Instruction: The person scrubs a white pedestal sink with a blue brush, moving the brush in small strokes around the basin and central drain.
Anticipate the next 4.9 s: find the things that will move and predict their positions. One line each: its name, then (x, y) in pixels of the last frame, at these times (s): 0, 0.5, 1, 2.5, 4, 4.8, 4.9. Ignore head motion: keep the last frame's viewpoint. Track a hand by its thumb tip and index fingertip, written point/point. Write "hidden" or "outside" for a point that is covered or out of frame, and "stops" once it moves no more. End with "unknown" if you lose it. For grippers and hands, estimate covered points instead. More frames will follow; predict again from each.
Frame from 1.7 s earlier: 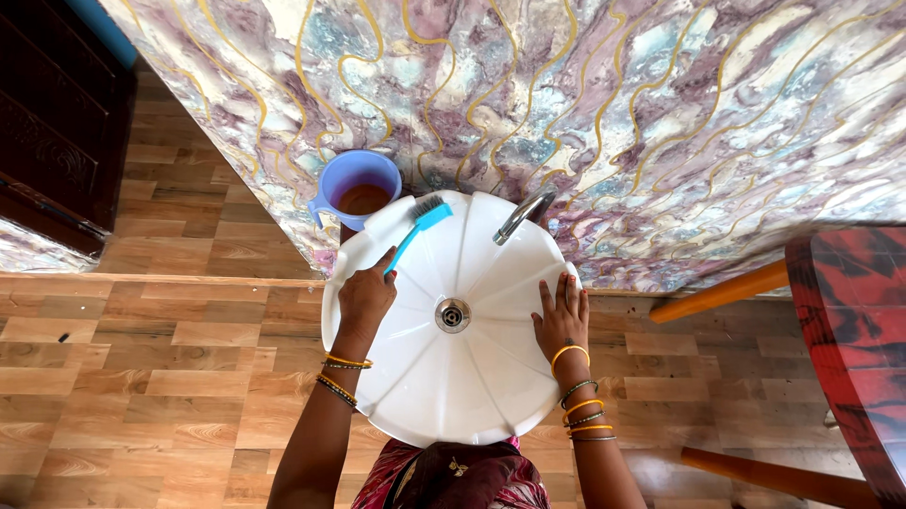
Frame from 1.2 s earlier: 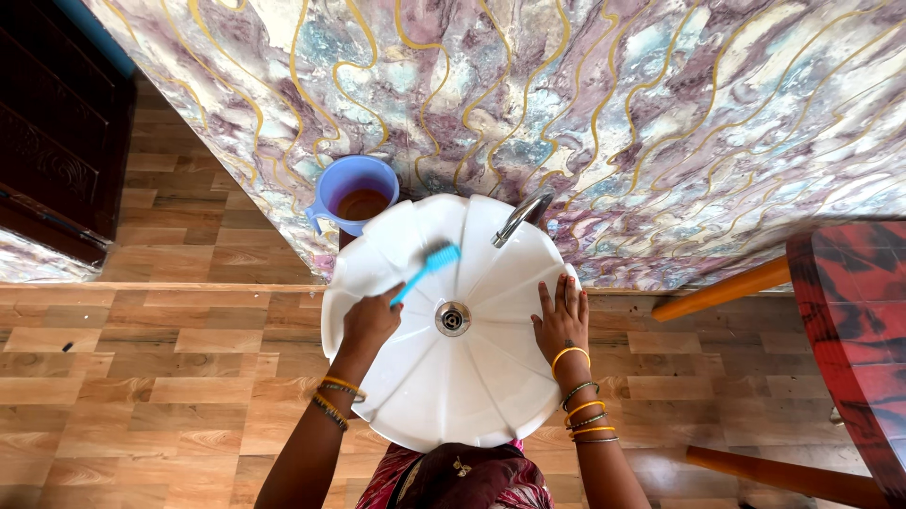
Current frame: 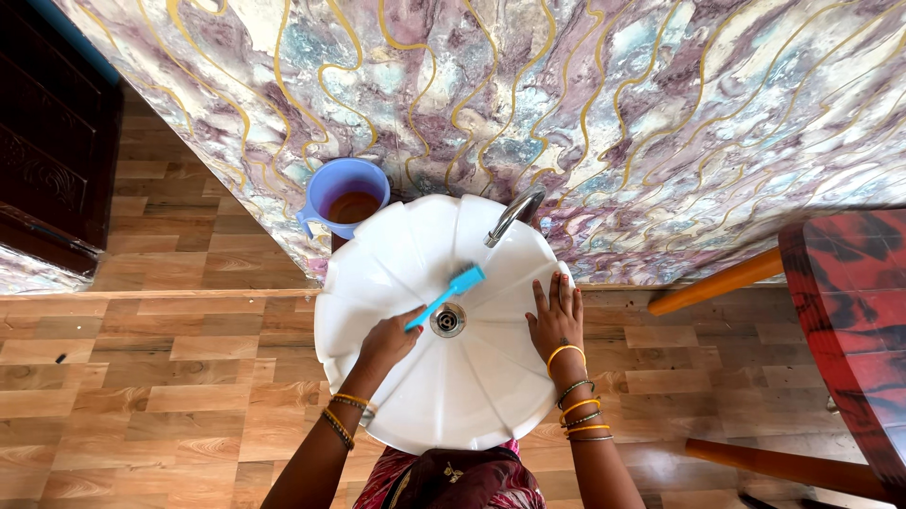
blue scrub brush: (446, 296) (456, 271) (470, 274) (425, 247) (362, 258) (391, 316) (400, 324)
left hand: (422, 327)/(425, 304) (431, 305)/(432, 282) (447, 310)/(449, 286) (404, 290)/(405, 265) (348, 308)/(343, 282) (375, 356)/(372, 332) (386, 363)/(384, 341)

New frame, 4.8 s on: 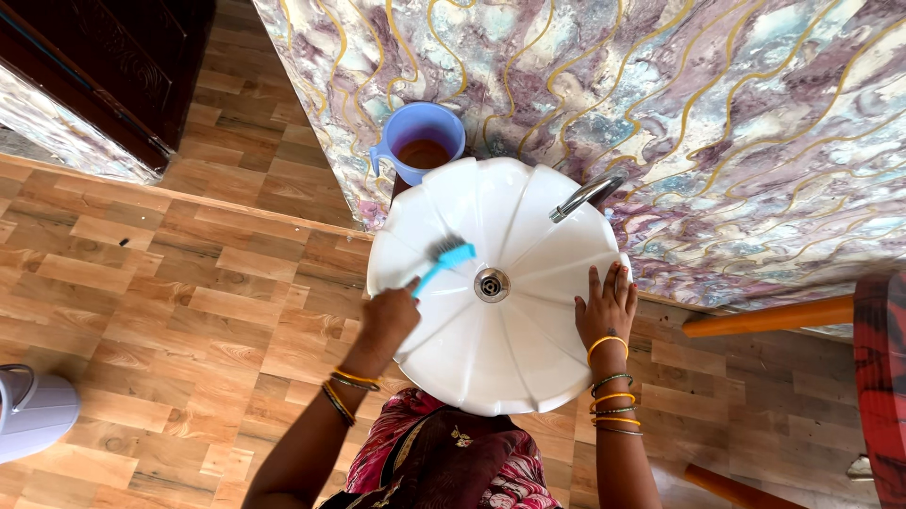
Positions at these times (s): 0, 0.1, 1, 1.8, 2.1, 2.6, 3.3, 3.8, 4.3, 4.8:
blue scrub brush: (437, 267) (446, 277) (399, 289) (382, 309) (421, 319) (398, 339) (423, 355) (470, 368) (509, 361) (505, 322)
left hand: (415, 302)/(416, 279) (425, 311)/(426, 290) (370, 313)/(372, 305) (341, 335)/(348, 320) (390, 339)/(397, 328) (356, 362)/(370, 345) (380, 369)/(393, 356) (417, 368)/(435, 363) (463, 363)/(474, 353) (476, 350)/(484, 329)

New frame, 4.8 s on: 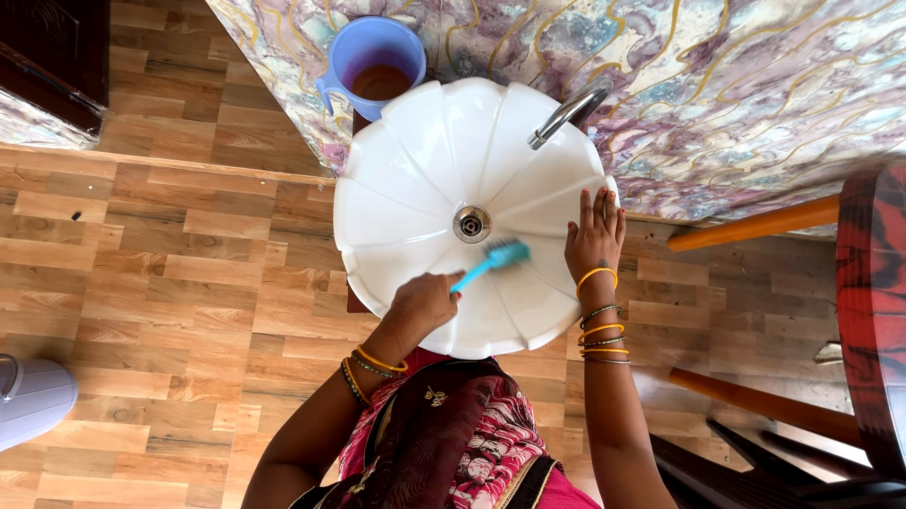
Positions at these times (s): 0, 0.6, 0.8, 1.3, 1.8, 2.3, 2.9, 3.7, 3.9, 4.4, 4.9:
blue scrub brush: (484, 266) (429, 259) (401, 282) (432, 256) (369, 233) (351, 194) (365, 172) (405, 198) (433, 218) (411, 175) (410, 133)
left hand: (457, 298)/(463, 276) (398, 282)/(404, 265) (364, 306)/(373, 286) (407, 290)/(411, 270) (350, 276)/(346, 252) (331, 245)/(325, 220) (348, 220)/(344, 197) (385, 234)/(384, 213) (406, 253)/(410, 231) (392, 214)/(391, 189) (383, 184)/(381, 154)

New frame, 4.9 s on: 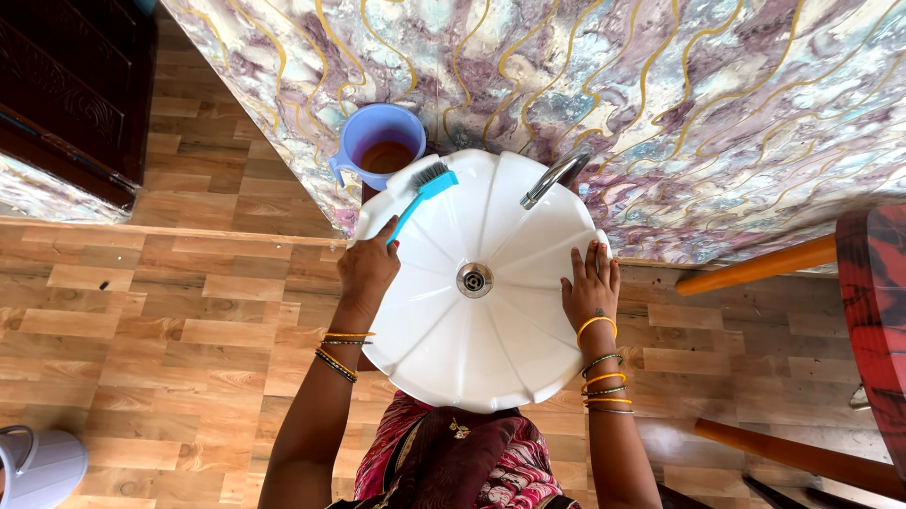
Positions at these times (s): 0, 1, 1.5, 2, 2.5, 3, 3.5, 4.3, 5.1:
blue scrub brush: (419, 199) (461, 236) (472, 195) (465, 262) (499, 218) (519, 209) (480, 269) (476, 270) (484, 258)
left hand: (396, 245)/(394, 218) (437, 274)/(436, 252) (449, 238)/(448, 212) (441, 298)/(440, 275) (477, 256)/(476, 231) (492, 251)/(492, 226) (455, 299)/(460, 276) (451, 304)/(452, 283) (460, 289)/(460, 267)

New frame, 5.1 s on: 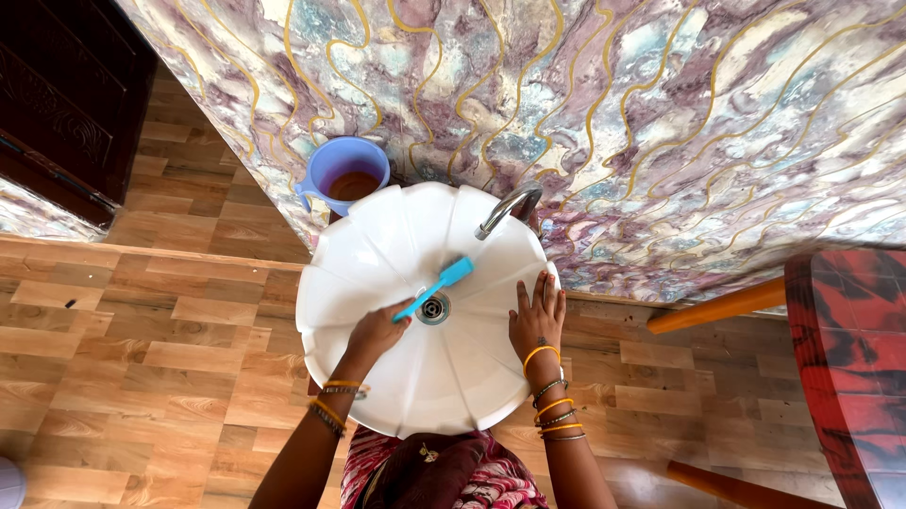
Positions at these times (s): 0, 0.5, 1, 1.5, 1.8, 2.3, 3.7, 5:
blue scrub brush: (436, 287) (419, 257) (416, 221) (413, 293) (370, 217) (403, 304) (390, 329) (425, 360)
left hand: (410, 316)/(412, 295) (398, 295)/(398, 273) (390, 262)/(392, 235) (391, 324)/(393, 304) (350, 265)/(347, 236) (381, 337)/(382, 318) (363, 356)/(368, 339) (390, 387)/(397, 373)

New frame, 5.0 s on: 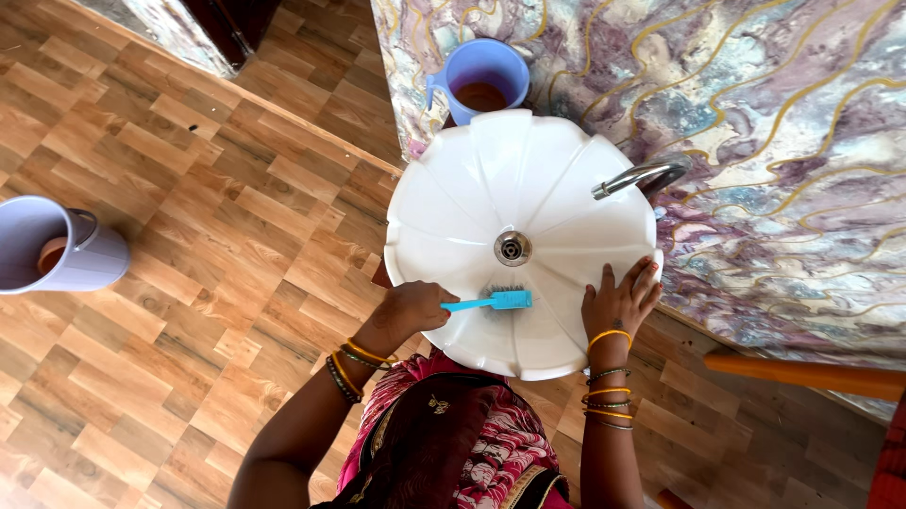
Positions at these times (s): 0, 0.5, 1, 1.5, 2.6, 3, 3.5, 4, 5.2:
blue scrub brush: (486, 303) (467, 311) (507, 334) (500, 299) (415, 226) (450, 234) (477, 259) (470, 224) (489, 148)
left hand: (445, 315)/(453, 303) (425, 322)/(433, 308) (460, 344)/(476, 332) (464, 311)/(476, 299) (386, 261)/(390, 236) (423, 263)/(425, 243) (443, 285)/(449, 267) (438, 253)/(441, 232) (458, 194)/(461, 167)
right hand: (592, 287)/(610, 265) (595, 287)/(614, 264) (598, 283)/(632, 254) (601, 286)/(626, 257) (599, 286)/(621, 263) stops

